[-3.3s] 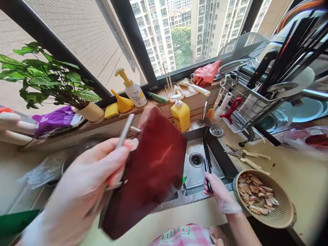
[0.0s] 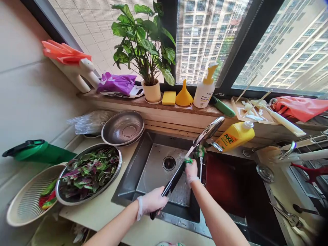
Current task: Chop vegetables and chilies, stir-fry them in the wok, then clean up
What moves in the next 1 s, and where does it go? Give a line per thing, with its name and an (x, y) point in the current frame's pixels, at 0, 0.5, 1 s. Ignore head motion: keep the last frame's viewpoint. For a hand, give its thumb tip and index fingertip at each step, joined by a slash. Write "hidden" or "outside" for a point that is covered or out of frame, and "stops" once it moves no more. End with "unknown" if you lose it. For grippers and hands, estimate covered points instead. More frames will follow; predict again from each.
black-handled cleaver: (173, 181) (172, 175) (161, 175)
green and white striped dishcloth: (189, 162) (170, 168) (190, 183)
left hand: (168, 200)/(166, 197) (152, 179)/(154, 180) (137, 188)/(142, 185)
right hand: (186, 163)/(184, 160) (170, 174)/(166, 173) (201, 206)/(199, 203)

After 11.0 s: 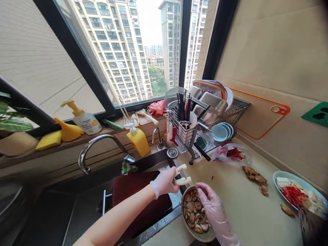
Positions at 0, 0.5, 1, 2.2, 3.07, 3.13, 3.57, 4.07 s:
cream-handled kitchen shears: (180, 176) (174, 199) (177, 200) (178, 140) stops
beige basket of garlic cloves: (197, 213) (197, 213) (197, 213) (199, 212) (277, 185) (287, 176) (267, 154) (266, 156)
left hand: (177, 185)/(176, 176) (170, 212)/(171, 200) (174, 215)/(176, 200) (170, 176)/(171, 170) (188, 226)/(186, 217) (190, 223)/(189, 217) unknown
right hand: (198, 189)/(197, 186) (169, 204)/(177, 200) (175, 200)/(177, 188) (217, 223)/(221, 225) (287, 203)/(287, 202) (295, 191)/(294, 191) (266, 161)/(262, 162) (280, 238)/(275, 238)

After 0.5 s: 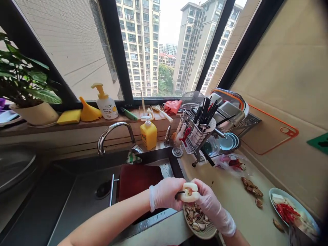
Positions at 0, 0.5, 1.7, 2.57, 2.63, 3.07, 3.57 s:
cream-handled kitchen shears: (189, 193) (190, 195) (190, 141) stops
beige basket of garlic cloves: (199, 219) (199, 219) (200, 212) (277, 199) (286, 193) (269, 171) (267, 172)
left hand: (182, 204)/(182, 193) (184, 207)/(186, 195) (179, 172)/(178, 168) (190, 222)/(185, 214) (192, 219)/(188, 215) unknown
right hand: (186, 195)/(191, 194) (192, 194)/(191, 184) (217, 223)/(218, 227) (284, 217)/(283, 217) (292, 207)/(290, 208) (266, 176)/(262, 177) outside

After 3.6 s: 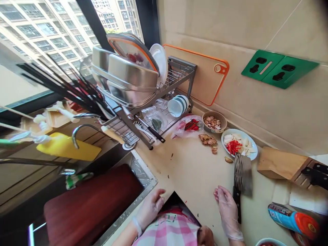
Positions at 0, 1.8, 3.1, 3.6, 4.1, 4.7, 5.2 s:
green and white striped dishcloth: (77, 180) (72, 181) (22, 242) (41, 239) (35, 225) (48, 215) (45, 229)
left hand: (165, 198)/(166, 193) outside outside outside outside outside outside
right hand: (218, 188)/(217, 187) (38, 198)/(43, 193) outside (1, 244)/outside outside (8, 240)/(15, 239) outside

